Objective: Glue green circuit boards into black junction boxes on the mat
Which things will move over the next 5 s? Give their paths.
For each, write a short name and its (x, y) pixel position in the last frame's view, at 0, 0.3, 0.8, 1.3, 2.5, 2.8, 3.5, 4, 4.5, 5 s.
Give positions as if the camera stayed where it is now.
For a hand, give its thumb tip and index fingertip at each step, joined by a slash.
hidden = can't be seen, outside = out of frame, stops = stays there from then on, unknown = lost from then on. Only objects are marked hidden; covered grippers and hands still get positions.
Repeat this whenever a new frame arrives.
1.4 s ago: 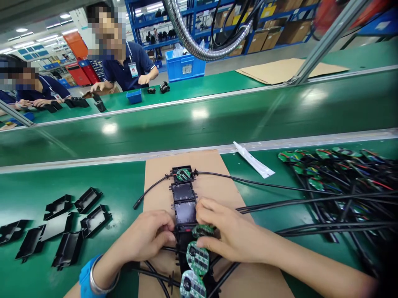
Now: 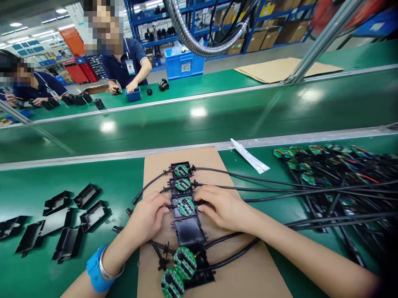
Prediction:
white glue tube: (251, 157) (251, 157) (251, 157) (251, 157) (251, 157) (246, 156) (169, 188) (179, 200) (168, 194) (173, 198)
round green circuit board with cables: (185, 262) (185, 262) (182, 264) (191, 233) stops
round green circuit board with cables: (172, 283) (172, 283) (172, 283) (172, 283) (192, 268) stops
left hand: (165, 206)/(171, 206) (172, 245)/(174, 236) (170, 274)/(174, 255) (168, 232)/(168, 233) (164, 269)/(166, 261) (174, 241)/(175, 245) (173, 209)/(178, 217) (181, 223)/(187, 228) (173, 213)/(178, 208) (181, 213)/(184, 209)
right hand: (201, 202)/(196, 201) (202, 235)/(201, 233) (194, 283)/(198, 281) (212, 222)/(213, 228) (250, 221)/(248, 223) (242, 144)/(246, 155) (180, 227)/(183, 243) (182, 223)/(183, 234) (183, 225)/(184, 231) (185, 212)/(190, 211)

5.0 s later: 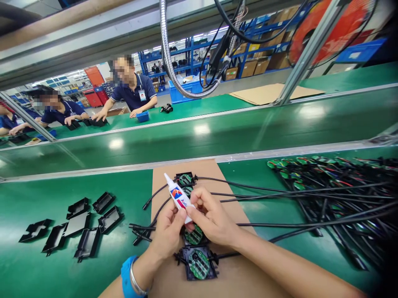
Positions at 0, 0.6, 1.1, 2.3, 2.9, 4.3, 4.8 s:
white glue tube: (179, 198) (181, 198) (195, 178) (185, 169) (188, 171) (191, 174) (189, 178)
left hand: (186, 208)/(189, 208) (188, 209)/(191, 209) (188, 190)/(190, 190) (173, 180)/(180, 176) (173, 180)/(180, 177) (179, 205)/(187, 194) (176, 216)/(189, 200)
right hand: (189, 207)/(193, 207) (189, 206)/(195, 200) (202, 184)/(196, 180) (184, 169)/(188, 171) (188, 170)/(190, 173) (190, 175)/(192, 178) (189, 178)/(192, 182)

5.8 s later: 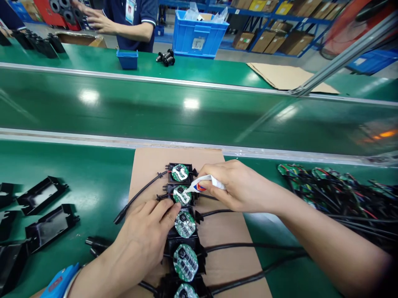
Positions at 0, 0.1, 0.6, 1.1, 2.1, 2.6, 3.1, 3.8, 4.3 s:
white glue tube: (203, 184) (210, 189) (197, 220) (211, 230) (199, 278) outside (207, 269) outside outside
left hand: (158, 225)/(180, 205) (157, 227)/(179, 208) (157, 265)/(180, 240) (157, 259)/(181, 237) outside/(179, 291) outside/(181, 285) outside/(180, 284) outside outside
right hand: (205, 184)/(203, 188) (211, 188)/(211, 193) (196, 216)/(200, 220) (214, 227)/(213, 231) (198, 277)/(197, 273) (215, 292)/(219, 297) (208, 266)/(207, 266) outside outside

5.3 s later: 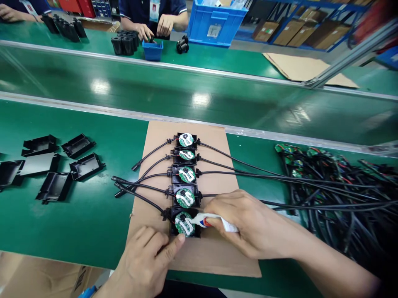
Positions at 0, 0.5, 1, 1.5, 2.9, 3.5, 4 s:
white glue tube: (211, 221) (219, 209) (253, 125) (254, 131) (255, 135) stops
right hand: (211, 219)/(213, 226) (221, 211)/(218, 216) (265, 118)/(260, 121) (276, 128)/(277, 127) (207, 250)/(188, 223) (207, 246)/(187, 223) (204, 248)/(187, 223)

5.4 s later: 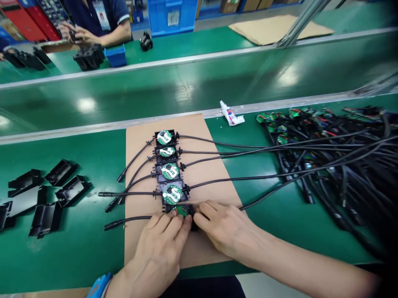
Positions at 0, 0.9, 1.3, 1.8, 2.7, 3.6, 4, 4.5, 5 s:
round green circuit board with cables: (182, 212) (182, 226) stops
black junction box: (183, 217) (184, 227) stops
left hand: (172, 236)/(190, 219) (149, 198)/(154, 197) (156, 193)/(158, 195) (155, 193)/(161, 193) (158, 195)/(164, 194) (166, 205)/(178, 203) (166, 210)/(184, 190) stops
right hand: (204, 218)/(201, 225) (208, 199)/(207, 207) (200, 202)/(196, 208) (189, 206)/(176, 195) (184, 206)/(174, 189) (194, 190)/(195, 197) (200, 193)/(196, 198) (197, 192)/(195, 199) (197, 187)/(194, 192)

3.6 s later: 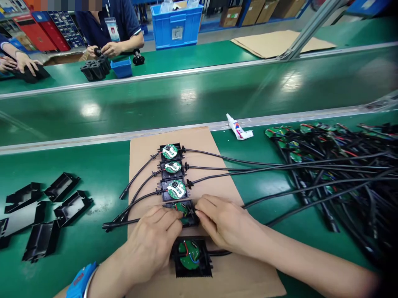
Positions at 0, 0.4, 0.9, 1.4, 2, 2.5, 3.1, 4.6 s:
round green circuit board with cables: (180, 211) (180, 208) (182, 211) (181, 210) (182, 219) (173, 215) (183, 221) (183, 221)
black junction box: (182, 213) (181, 210) (182, 211) (181, 212) (184, 220) (175, 217) (185, 222) (185, 222)
left hand: (171, 230)/(184, 227) (171, 235)/(191, 212) (171, 237)/(194, 215) (168, 235)/(193, 215) (158, 218)/(166, 217) (161, 217)/(167, 221) (156, 191)/(157, 190) (149, 192)/(155, 194)
right hand: (203, 214)/(204, 222) (208, 217)/(204, 222) (205, 215)/(203, 223) (206, 211)/(202, 215) (205, 220)/(198, 222) (176, 239)/(180, 237) (206, 204)/(204, 211) (187, 195)/(173, 191)

